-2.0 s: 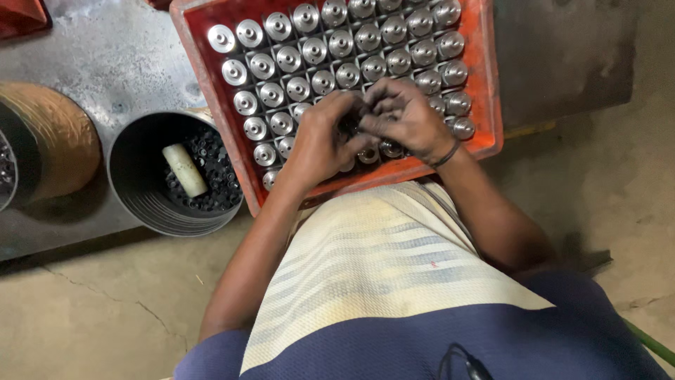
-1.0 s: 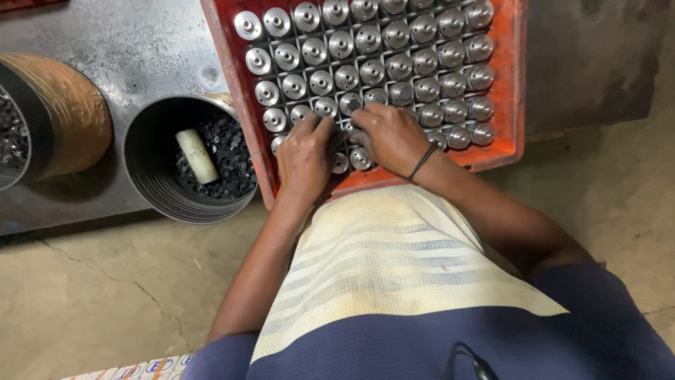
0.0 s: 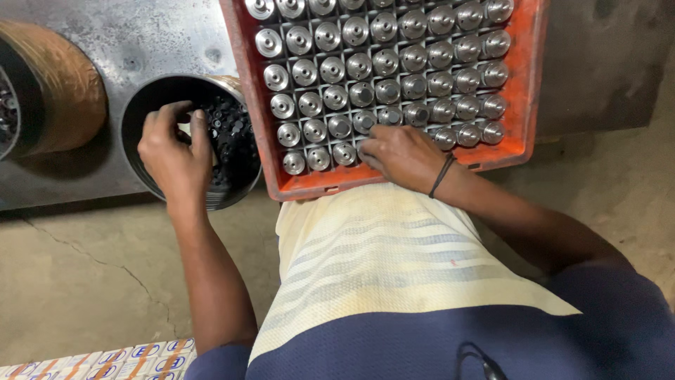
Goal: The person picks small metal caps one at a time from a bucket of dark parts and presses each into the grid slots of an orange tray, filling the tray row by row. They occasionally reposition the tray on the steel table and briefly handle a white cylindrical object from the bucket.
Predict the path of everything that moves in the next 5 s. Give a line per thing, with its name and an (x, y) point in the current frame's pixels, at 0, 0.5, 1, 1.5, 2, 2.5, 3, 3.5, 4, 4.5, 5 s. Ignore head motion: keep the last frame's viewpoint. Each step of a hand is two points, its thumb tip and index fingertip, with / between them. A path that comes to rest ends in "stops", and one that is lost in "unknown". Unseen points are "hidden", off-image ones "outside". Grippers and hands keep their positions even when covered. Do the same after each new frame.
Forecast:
handful of small dark metal caps: (396, 150) (405, 150) (358, 145) (353, 104) (350, 70) (343, 82) (336, 93) (329, 106) (382, 110) (422, 146) (415, 144)
left hand: (197, 116)/(188, 108) (253, 141)/(240, 118) (295, 143)/(279, 133) (304, 109)/(311, 98) (314, 79)/(309, 66) (292, 124)/(291, 111) (317, 162)/(296, 162) (311, 149)/(309, 155) (331, 143)/(329, 147) (246, 126)/(229, 109) (233, 128)/(217, 121)
right hand: (366, 160)/(370, 153) (380, 149)/(380, 138) (341, 159)/(329, 130) (343, 107)/(344, 98) (332, 87)/(340, 58) (329, 138)/(325, 125) (332, 133)/(325, 110) (313, 117)/(321, 93) (357, 117)/(370, 104) (401, 142)/(408, 136) (396, 143)/(400, 137)

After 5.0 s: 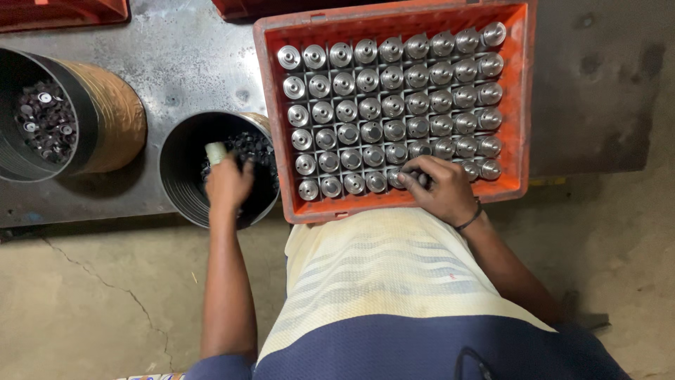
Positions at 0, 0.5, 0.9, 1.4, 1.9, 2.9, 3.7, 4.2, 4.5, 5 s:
handful of small dark metal caps: (420, 178) (372, 159) (401, 148) (423, 105) (385, 101) (425, 73) (414, 55) (416, 47) (417, 43) (419, 36)
left hand: (252, 159)/(238, 152) (369, 166)/(365, 144) (341, 124)/(351, 141) (361, 115)/(354, 112) (354, 120)/(361, 110) (355, 102)/(347, 98) (368, 72)/(358, 55) (360, 55)/(356, 50) (371, 38)/(360, 36) (374, 30)/(349, 30)
right hand: (402, 177)/(406, 171) (378, 138)/(361, 133) (394, 145)/(386, 140) (402, 113)/(407, 104) (387, 110)/(384, 92) (401, 83)/(404, 72) (399, 67)/(397, 47) (404, 49)/(399, 42) (392, 41)/(397, 36) (396, 40)/(407, 37)

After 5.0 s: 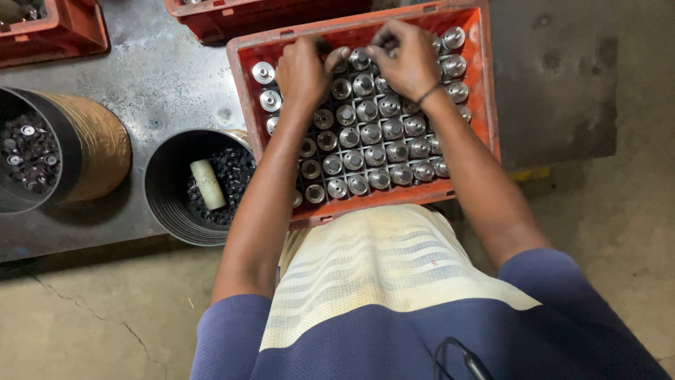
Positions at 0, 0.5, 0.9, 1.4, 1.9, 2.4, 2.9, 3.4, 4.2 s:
handful of small dark metal caps: (389, 45) (422, 166) (414, 169) (414, 167) (365, 142) (358, 137) (351, 132) (410, 180) (342, 173)
left hand: (345, 43)/(322, 45) (324, 144)/(326, 136) (322, 136)/(322, 140) (327, 141)/(320, 134) (294, 118)/(287, 114) (304, 153)/(302, 128) (302, 153)/(299, 121) (255, 193)/(237, 170) (316, 164)/(325, 177)
right hand: (369, 51)/(378, 48) (403, 163)/(404, 151) (396, 163)/(399, 154) (396, 162)/(399, 151) (351, 144)/(349, 133) (322, 125)/(325, 114) (336, 136)/(334, 118) (398, 175)/(399, 168) (329, 186)/(321, 160)

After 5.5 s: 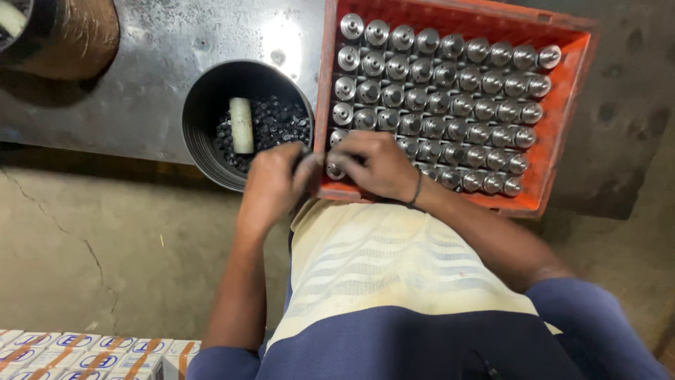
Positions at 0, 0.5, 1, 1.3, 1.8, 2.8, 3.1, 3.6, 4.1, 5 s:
left hand: (320, 156)/(307, 159) (307, 141)/(298, 154) (315, 133)/(305, 149) (351, 139)/(342, 143) (317, 141)/(321, 122) (316, 139)/(314, 129) (346, 127)/(341, 117) (350, 89)/(355, 80) (332, 92)/(307, 90) (363, 98)/(329, 92)
right hand: (331, 161)/(332, 152) (349, 143)/(344, 131) (334, 139)/(329, 111) (356, 155)/(345, 130) (380, 181)/(385, 173) (343, 93)/(342, 78) (365, 80)/(343, 64) (415, 91)/(413, 72) (506, 141)/(513, 125) (515, 131)/(513, 126)

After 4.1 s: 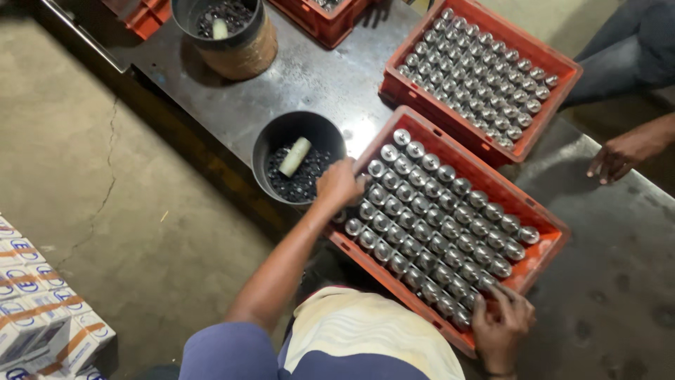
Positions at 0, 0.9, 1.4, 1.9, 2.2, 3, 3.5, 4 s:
left hand: (368, 178)/(351, 168) (387, 196)/(366, 179) (385, 199)/(367, 178) (383, 193)/(368, 173) (354, 165)/(347, 144) (351, 163)/(345, 171) (433, 204)/(438, 216) (430, 225)/(433, 218)
right hand: (484, 299)/(494, 288) (497, 301)/(497, 295) (496, 303)/(497, 297) (498, 301)/(500, 293) (496, 292)/(498, 285) (500, 290)/(504, 286) (426, 223)/(433, 206) (420, 174)/(426, 166)

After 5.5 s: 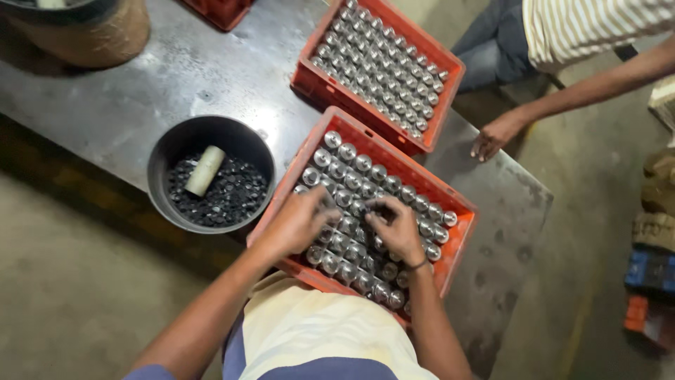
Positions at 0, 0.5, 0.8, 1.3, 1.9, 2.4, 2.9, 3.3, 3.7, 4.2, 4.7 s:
handful of small dark metal caps: (382, 214) (391, 211) (397, 209) (406, 206) hidden hidden hidden hidden hidden (415, 266) (381, 241)
left hand: (336, 215)/(328, 206) (325, 151)/(327, 150) (335, 175)/(330, 168) (359, 165)/(365, 143) (380, 155)/(372, 145) (366, 159)/(357, 146) (365, 160)/(352, 148) (258, 178)/(251, 161) (260, 177)/(251, 177) (306, 160)/(309, 165) (384, 233)/(374, 225)
right hand: (369, 218)/(369, 206) (350, 152)/(356, 145) (355, 145)/(359, 142) (388, 203)/(394, 187) (407, 267)/(411, 259) (404, 272)/(407, 264) (404, 269)/(408, 263) (403, 266)/(406, 260) (405, 262)/(410, 256) (399, 258)/(406, 248) (383, 244)/(385, 226)

